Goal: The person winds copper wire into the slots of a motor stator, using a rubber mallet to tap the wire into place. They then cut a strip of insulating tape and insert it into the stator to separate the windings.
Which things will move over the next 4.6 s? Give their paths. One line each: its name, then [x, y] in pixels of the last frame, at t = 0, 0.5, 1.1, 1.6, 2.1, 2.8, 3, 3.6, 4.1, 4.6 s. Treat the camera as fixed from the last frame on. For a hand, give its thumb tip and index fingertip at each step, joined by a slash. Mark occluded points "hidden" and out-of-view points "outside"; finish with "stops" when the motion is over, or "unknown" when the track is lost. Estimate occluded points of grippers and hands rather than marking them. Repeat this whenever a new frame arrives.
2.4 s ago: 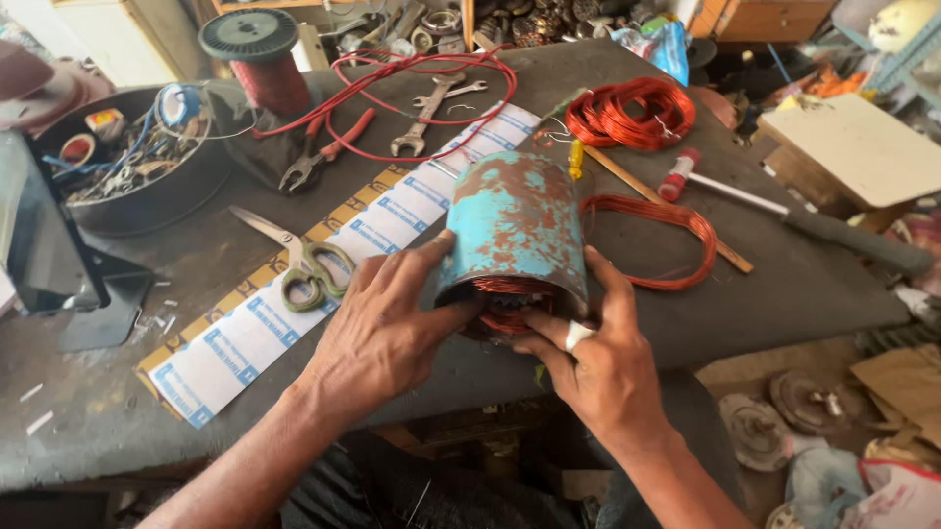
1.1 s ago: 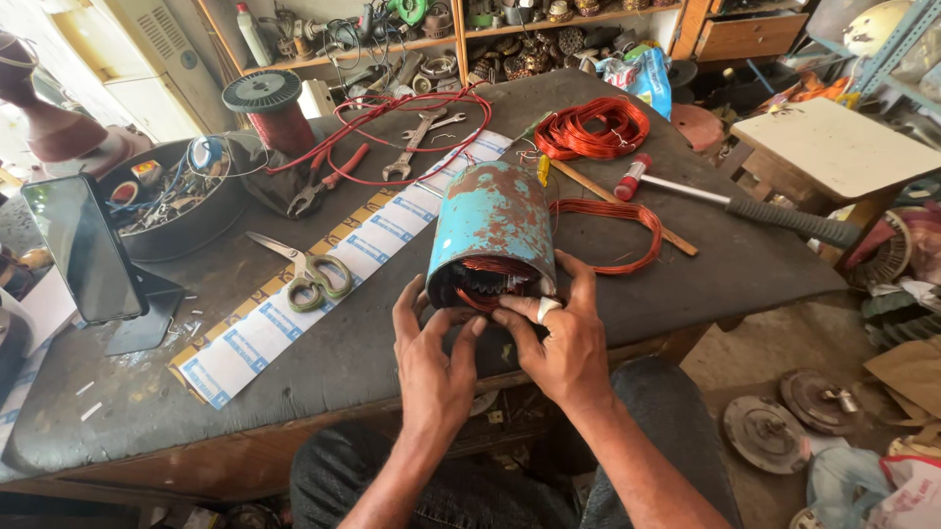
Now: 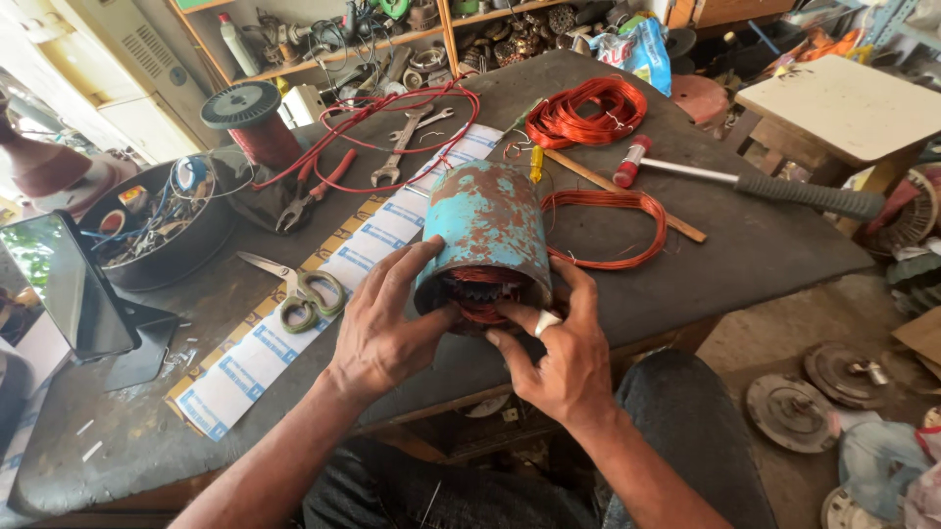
rusty blue motor stator: [484, 242] [498, 238] [502, 231] [464, 246] [443, 256] [425, 246] [426, 246] [419, 257] [439, 239] [435, 247]
left hand: [436, 323]/[454, 310] [457, 316]/[456, 312] [458, 313]/[473, 304] [442, 343]/[446, 304] [409, 317]/[387, 234] [459, 340]/[429, 314] [459, 323]/[445, 310] [442, 345]/[375, 326] [446, 315]/[364, 259] [447, 323]/[359, 262]
right hand: [496, 336]/[502, 305] [484, 325]/[482, 303] [482, 326]/[485, 309] [515, 341]/[554, 295] [515, 296]/[514, 252] [485, 311]/[470, 294] [492, 312]/[474, 297] [500, 301]/[498, 290] [485, 312]/[500, 232] [567, 273]/[551, 227]

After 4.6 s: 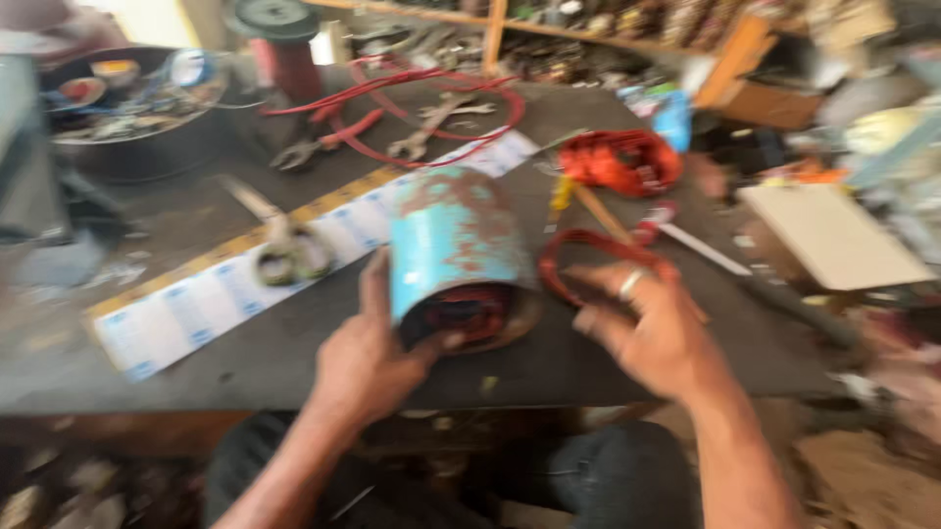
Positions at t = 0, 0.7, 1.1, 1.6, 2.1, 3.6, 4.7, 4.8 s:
red-headed mallet with dark grip: [743, 272] [743, 272] [722, 267] [875, 357] [533, 418] [490, 397] [533, 397] [531, 399]
left hand: [450, 339]/[375, 245] [452, 349]/[370, 246] [459, 347]/[376, 249] [452, 350]/[367, 243] [454, 347]/[376, 239] [453, 344]/[383, 276] [451, 343]/[387, 266] [453, 344]/[386, 267]
right hand: [584, 325]/[582, 275] [856, 285]/[838, 282] [725, 277]/[721, 253] [754, 375]/[760, 359] [577, 433]/[533, 391] [496, 419]/[509, 370] [571, 435]/[522, 380] [570, 432]/[517, 380]

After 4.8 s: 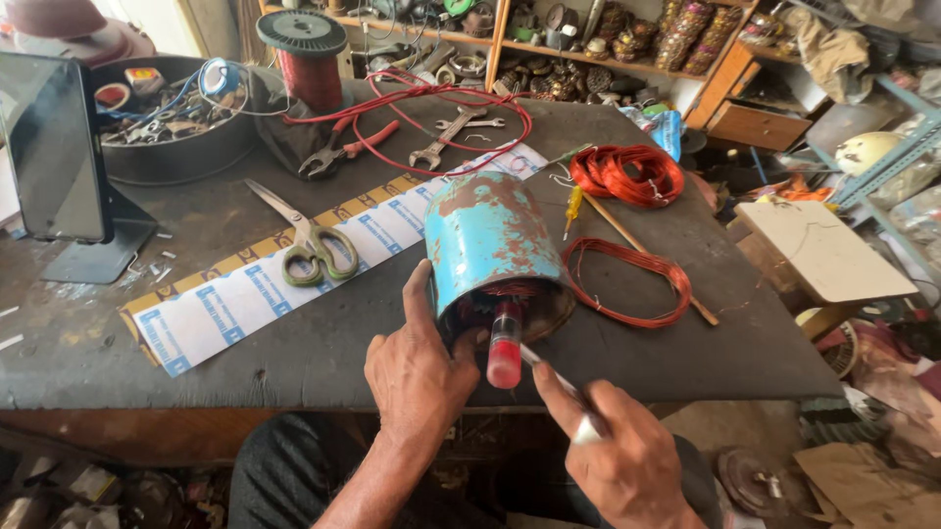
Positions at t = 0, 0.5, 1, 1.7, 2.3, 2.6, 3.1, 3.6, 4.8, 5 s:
rusty blue motor stator: [494, 256] [495, 258] [492, 259] [473, 256] [447, 252] [497, 252] [466, 253] [469, 243] [459, 231] [462, 234]
red-headed mallet with dark grip: [559, 382] [557, 404] [648, 410] [766, 316] stops
left hand: [478, 336]/[417, 263] [476, 337]/[419, 267] [446, 338]/[406, 258] [412, 311]/[405, 261] [357, 147]/[370, 166] [454, 166]/[436, 190] [466, 353]/[461, 325] [454, 340]/[466, 306] [480, 354]/[455, 313] [480, 351]/[460, 316]
right hand: [591, 419]/[542, 367] [557, 411]/[543, 357] [606, 412]/[626, 356] [529, 192]/[515, 187] [469, 385]/[486, 306] [413, 420]/[476, 303] [557, 343]/[540, 308] [481, 349]/[481, 316] [478, 341]/[468, 298] [484, 337]/[473, 303]

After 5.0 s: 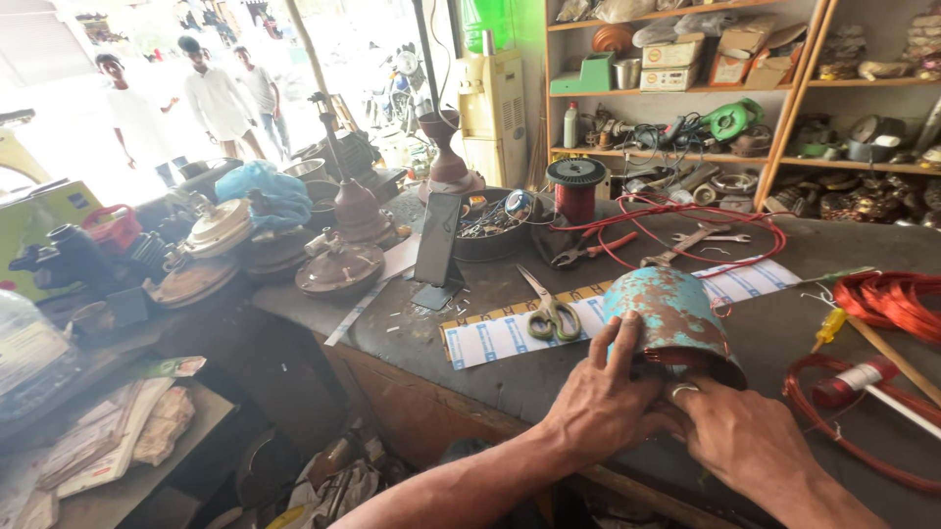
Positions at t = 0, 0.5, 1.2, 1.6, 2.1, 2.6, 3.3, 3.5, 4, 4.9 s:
rusty blue motor stator: [669, 325] [673, 324] [680, 327] [685, 337] [686, 340] [688, 337] [675, 346] [666, 347] [678, 339] [683, 346]
red-headed mallet with dark grip: [919, 420] [919, 420] [919, 420] [919, 420] [919, 420] [919, 420] outside outside [747, 483] [733, 471]
left hand: [668, 427]/[654, 391] [676, 430]/[660, 389] [677, 425]/[669, 382] [676, 429]/[655, 362] [670, 394]/[611, 327] [671, 391]/[617, 319] [664, 409]/[597, 325] [663, 409]/[598, 326] [669, 405]/[611, 323] [670, 409]/[619, 334]
right hand: [680, 424]/[674, 390] [678, 420]/[678, 386] [692, 420]/[696, 406] [732, 435]/[747, 395] [705, 431]/[717, 403] [825, 415]/[826, 402] outside outside outside/[781, 486] [758, 517]/[748, 452]

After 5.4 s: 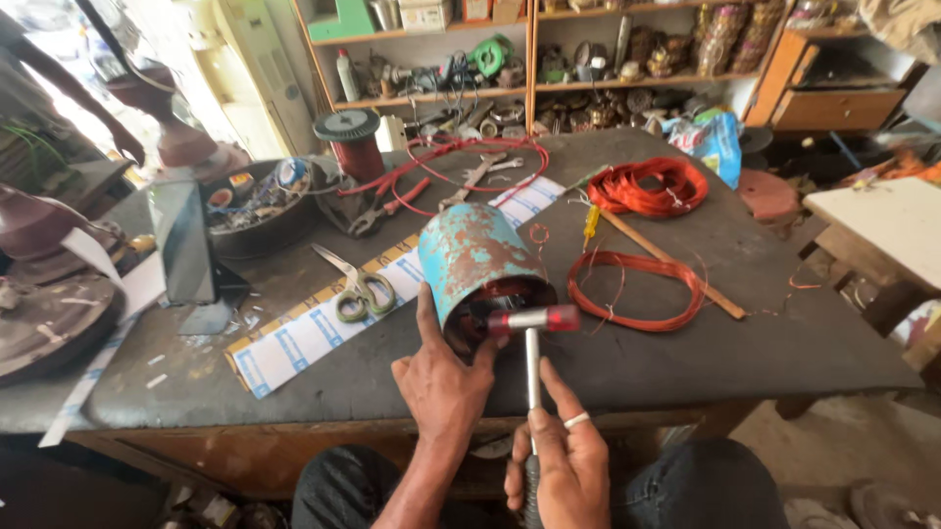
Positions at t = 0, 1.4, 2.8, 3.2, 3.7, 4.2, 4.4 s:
red-headed mallet with dark grip: [534, 411] [553, 398] [727, 300] [747, 293] stops
left hand: [497, 340]/[415, 286] [481, 338]/[436, 299] [438, 350]/[434, 271] [445, 335]/[455, 259] [454, 323]/[491, 250] [493, 325]/[543, 290] [476, 335]/[529, 298]
right hand: [538, 411]/[545, 359] [559, 424]/[548, 367] [731, 320]/[712, 280] [491, 358]/[488, 337] [496, 359]/[496, 342] [491, 349]/[507, 353] [493, 350]/[509, 351]

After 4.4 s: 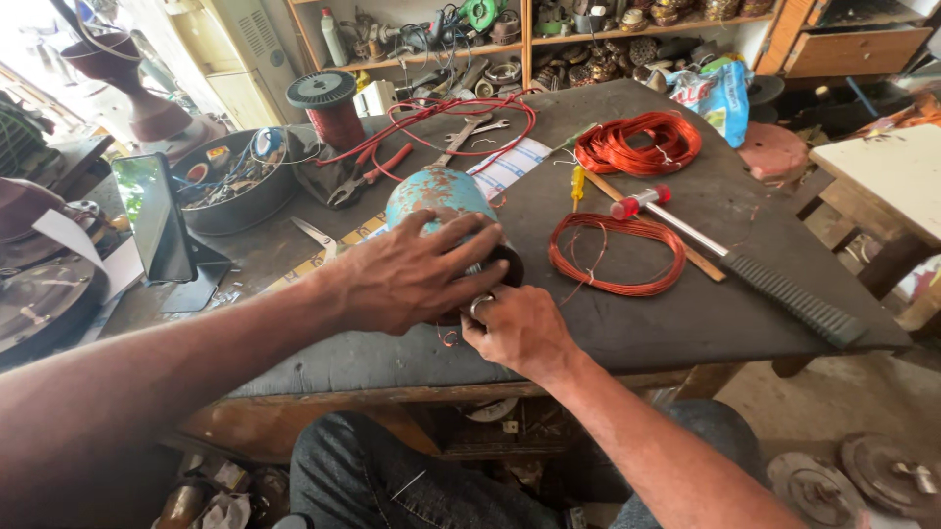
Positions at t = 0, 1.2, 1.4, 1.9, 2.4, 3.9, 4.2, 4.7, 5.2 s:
rusty blue motor stator: [450, 235] [438, 245] [446, 243] [464, 246] [457, 249] [429, 255] [442, 250] [454, 239] [446, 232]
left hand: [444, 306]/[496, 268] [437, 332]/[446, 295] [425, 239]/[404, 203] [475, 163]/[452, 188] [476, 159]/[445, 177] [344, 218]/[370, 236] [358, 198]/[379, 227] [389, 172]/[403, 207] [364, 250]/[342, 259]
right hand: [466, 320]/[482, 321] [479, 336]/[474, 311] [506, 355]/[504, 341] [498, 321]/[517, 286] [475, 304]/[518, 243] [486, 201]/[495, 189] [503, 216]/[505, 220] [513, 166]/[504, 168] [662, 218]/[661, 206]

